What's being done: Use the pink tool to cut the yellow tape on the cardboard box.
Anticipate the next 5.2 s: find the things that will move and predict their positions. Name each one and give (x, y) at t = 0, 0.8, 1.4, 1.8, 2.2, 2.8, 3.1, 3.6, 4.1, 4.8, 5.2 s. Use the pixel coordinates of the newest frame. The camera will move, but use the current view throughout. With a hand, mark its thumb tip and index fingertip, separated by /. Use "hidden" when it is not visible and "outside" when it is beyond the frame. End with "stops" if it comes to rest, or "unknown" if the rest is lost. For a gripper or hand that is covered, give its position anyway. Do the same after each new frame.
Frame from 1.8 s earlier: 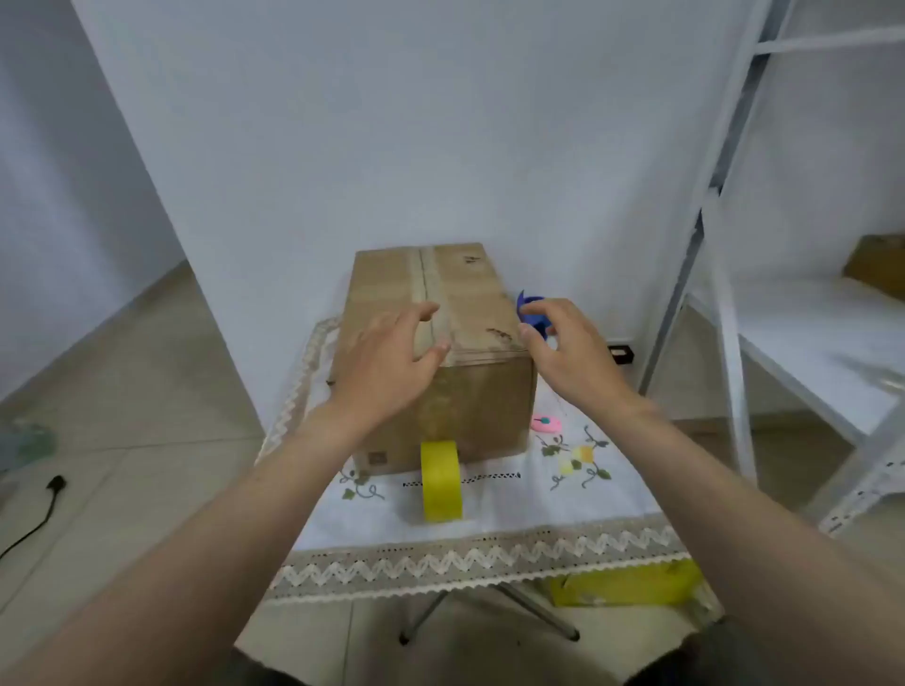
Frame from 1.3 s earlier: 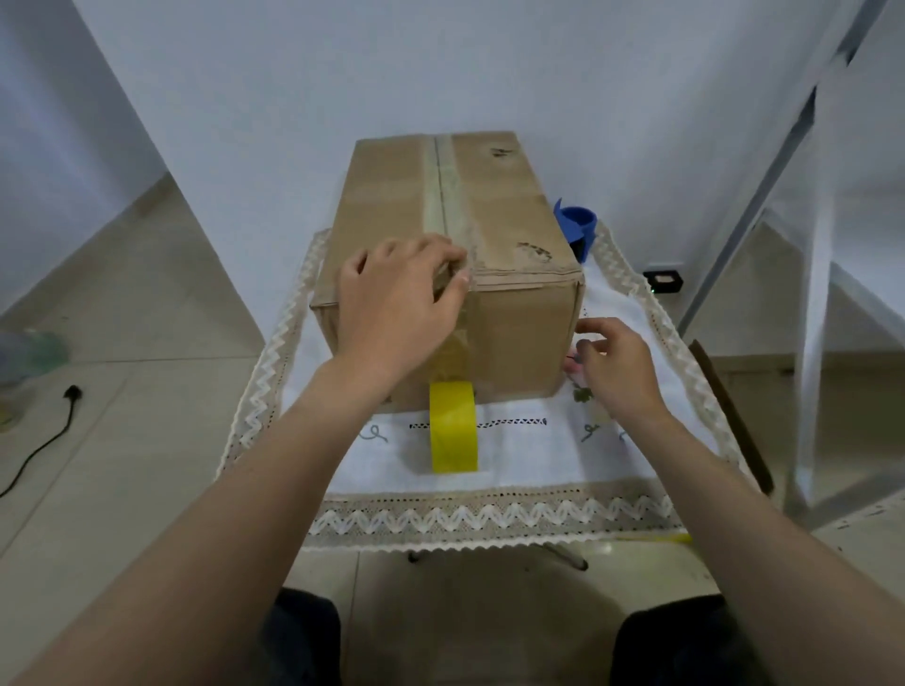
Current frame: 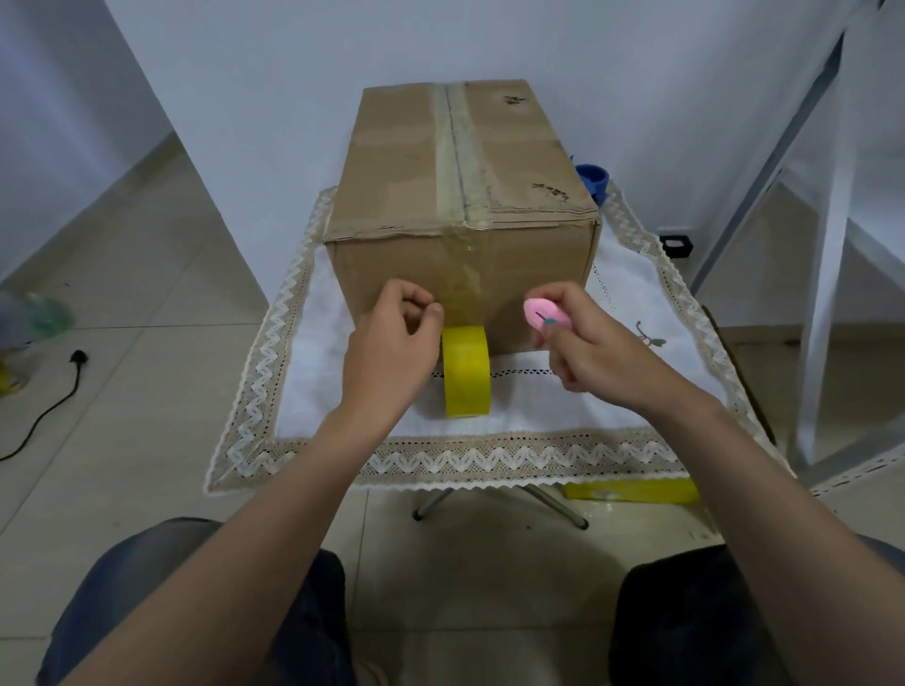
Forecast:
small pink cutter: (546, 315) (503, 325) (480, 326) (476, 324) (467, 324) (475, 321) (485, 321) (503, 321) (567, 327) (597, 323) (602, 320)
left hand: (440, 303)/(435, 306) (481, 345)/(464, 322) (492, 364)/(467, 325) (493, 363)/(466, 326) (493, 361)/(467, 322) (494, 361)/(467, 325) (494, 362)/(465, 326) (494, 362)/(466, 324) (501, 357)/(466, 322) (498, 353)/(464, 318) (500, 367)/(467, 327)
right hand: (544, 319)/(529, 306) (485, 332)/(490, 326) (465, 334)/(471, 327) (459, 333)/(465, 327) (451, 326)/(457, 321) (460, 325)/(461, 313) (473, 325)/(472, 318) (485, 325)/(490, 320) (548, 330)/(560, 336) (594, 326)/(612, 322) (473, 342)/(499, 391)

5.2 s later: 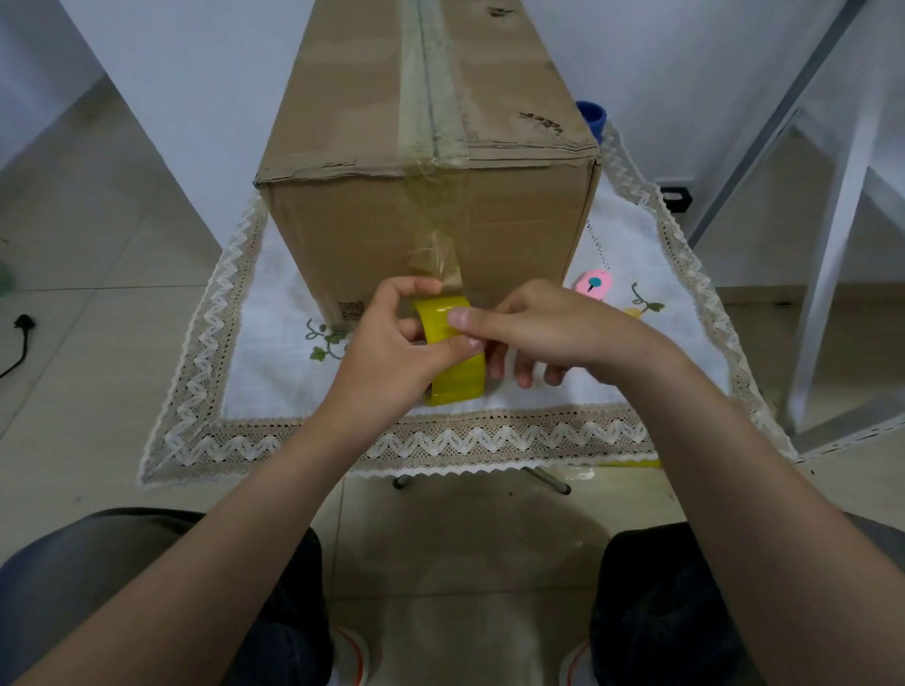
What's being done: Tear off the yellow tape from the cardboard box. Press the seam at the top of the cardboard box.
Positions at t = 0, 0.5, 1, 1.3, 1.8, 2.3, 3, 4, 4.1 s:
roll of yellow tape: (451, 349) (518, 338) (622, 316) (676, 280) (674, 290) stops
left hand: (478, 338)/(440, 290) (452, 297)/(448, 287) (427, 284)/(441, 288) (425, 286)/(441, 291) (427, 285)/(442, 295) (430, 279)/(439, 293) (431, 274)/(431, 275) stops
right hand: (446, 309)/(477, 365) (483, 311)/(525, 316) (581, 316)/(612, 319) (632, 280)/(658, 295) (643, 305)/(655, 290) (558, 187)/(587, 129) (411, 158)/(413, 123) (427, 228)/(441, 134) (433, 245)/(443, 136)

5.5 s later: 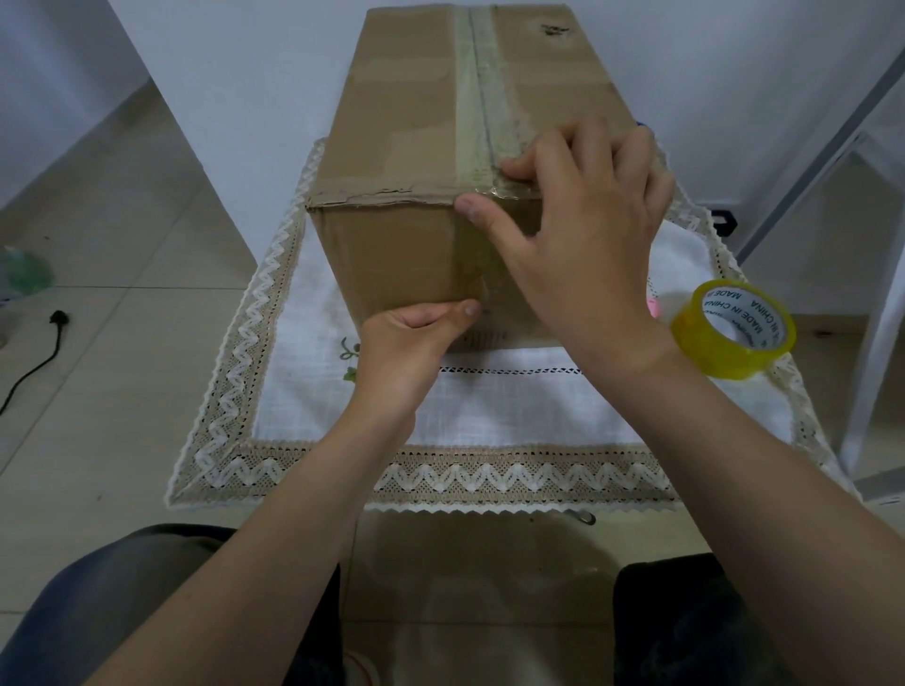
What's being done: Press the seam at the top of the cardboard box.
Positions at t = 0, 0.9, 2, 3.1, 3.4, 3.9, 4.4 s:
right hand: (465, 190)/(523, 178) (469, 246)/(519, 174) (494, 233)/(525, 178) (492, 258)/(541, 175) (482, 218)/(541, 178) (485, 237)/(539, 175) (464, 274)/(539, 182)

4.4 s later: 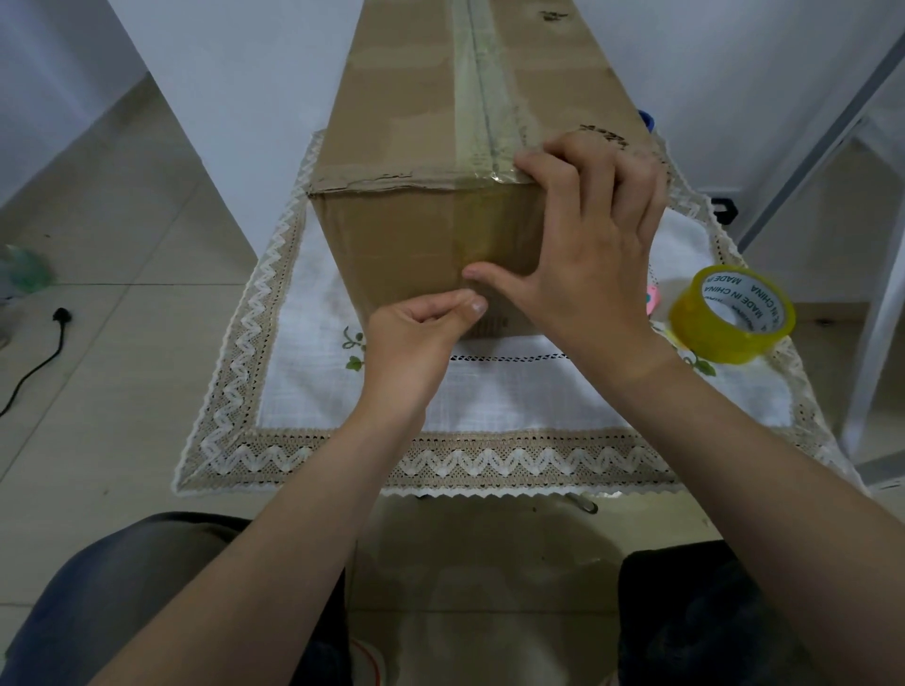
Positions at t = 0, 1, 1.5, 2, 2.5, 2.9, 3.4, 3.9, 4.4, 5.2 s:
left hand: (479, 296)/(475, 290) (462, 260)/(475, 285) (467, 215)/(446, 153) (484, 282)/(443, 153) (467, 303)/(441, 146) (478, 167)/(456, 149) (479, 168)/(462, 146) (476, 190)/(450, 173) (496, 158)/(461, 156) (491, 241)/(448, 158)
right hand: (465, 261)/(539, 167) (454, 256)/(538, 163) (480, 278)/(537, 163) (491, 231)/(540, 162) (503, 297)/(539, 158) (492, 177)/(537, 170) (506, 165)/(525, 161) (447, 175)/(533, 165) (501, 163)/(527, 163) (469, 208)/(539, 165)

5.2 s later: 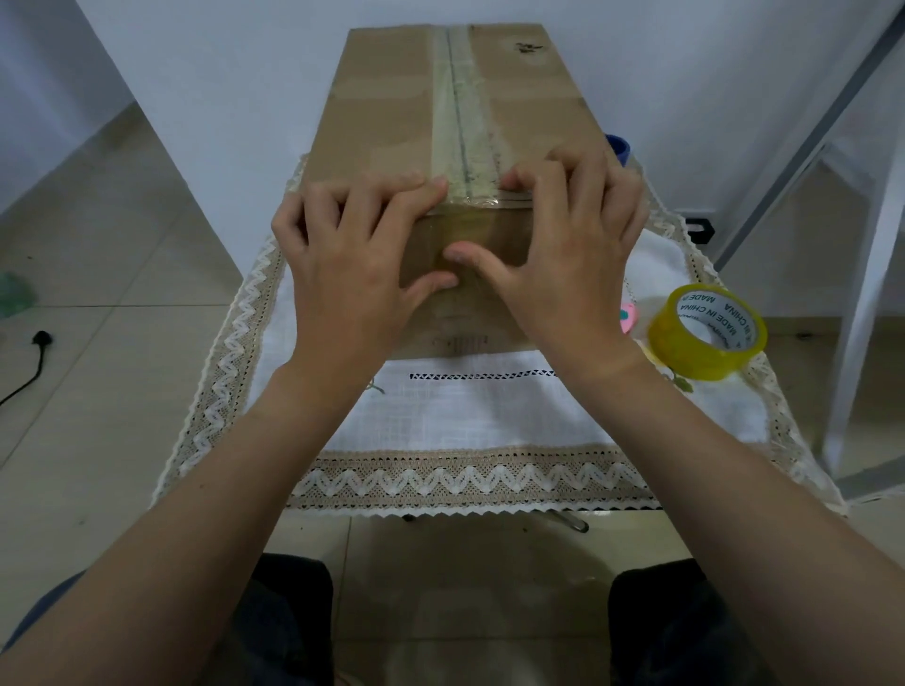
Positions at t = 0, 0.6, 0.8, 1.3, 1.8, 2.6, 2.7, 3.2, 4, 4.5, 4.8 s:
left hand: (468, 267)/(424, 187) (442, 329)/(417, 179) (475, 263)/(420, 185) (458, 260)/(415, 194) (460, 283)/(416, 195) (467, 290)/(419, 187) (459, 237)/(423, 191) (471, 237)/(427, 195) (454, 317)/(418, 182) (468, 240)/(427, 170) (540, 258)/(537, 202)
right hand: (446, 236)/(513, 193) (459, 317)/(523, 191) (483, 242)/(521, 189) (506, 233)/(526, 194) (479, 245)/(525, 196) (462, 287)/(522, 191) (477, 226)/(520, 187) (468, 207)/(521, 185) (479, 310)/(527, 191) (634, 261)/(634, 242) (657, 330)/(677, 288)

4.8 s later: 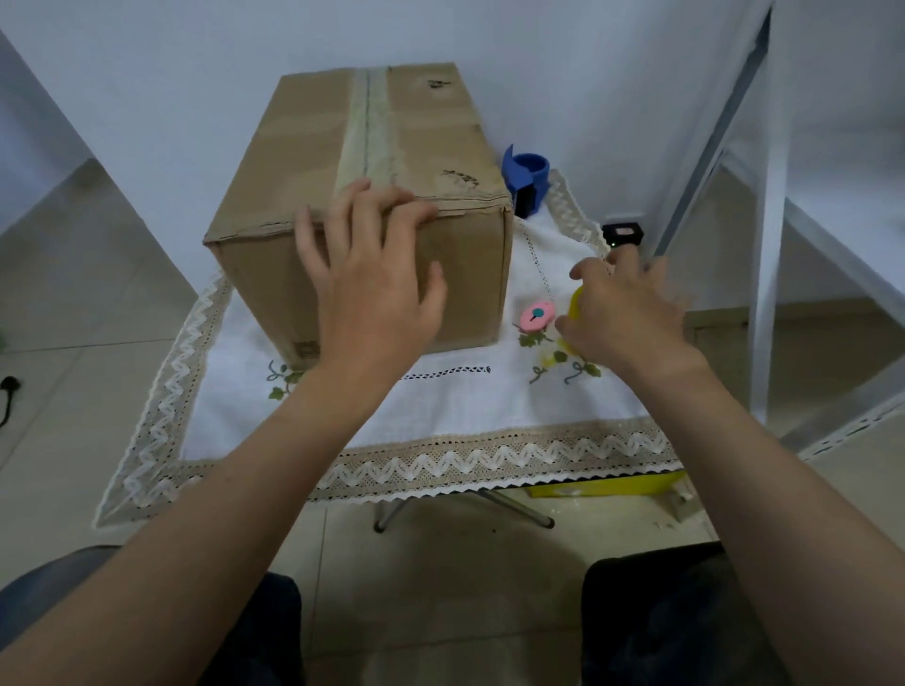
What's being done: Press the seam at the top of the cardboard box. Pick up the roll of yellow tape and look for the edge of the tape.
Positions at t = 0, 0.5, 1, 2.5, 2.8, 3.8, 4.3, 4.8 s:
roll of yellow tape: (601, 320) (592, 329) (452, 362) (420, 367) stops
left hand: (430, 265)/(423, 218) (511, 309)/(519, 303) (456, 379)/(461, 370) (443, 373)/(443, 369) (447, 377)/(445, 374) stops
right hand: (563, 323)/(578, 285) (533, 325)/(585, 285) (444, 335)/(454, 303) (452, 352)/(459, 346) (454, 355)/(460, 359) (451, 356)/(463, 350) stops

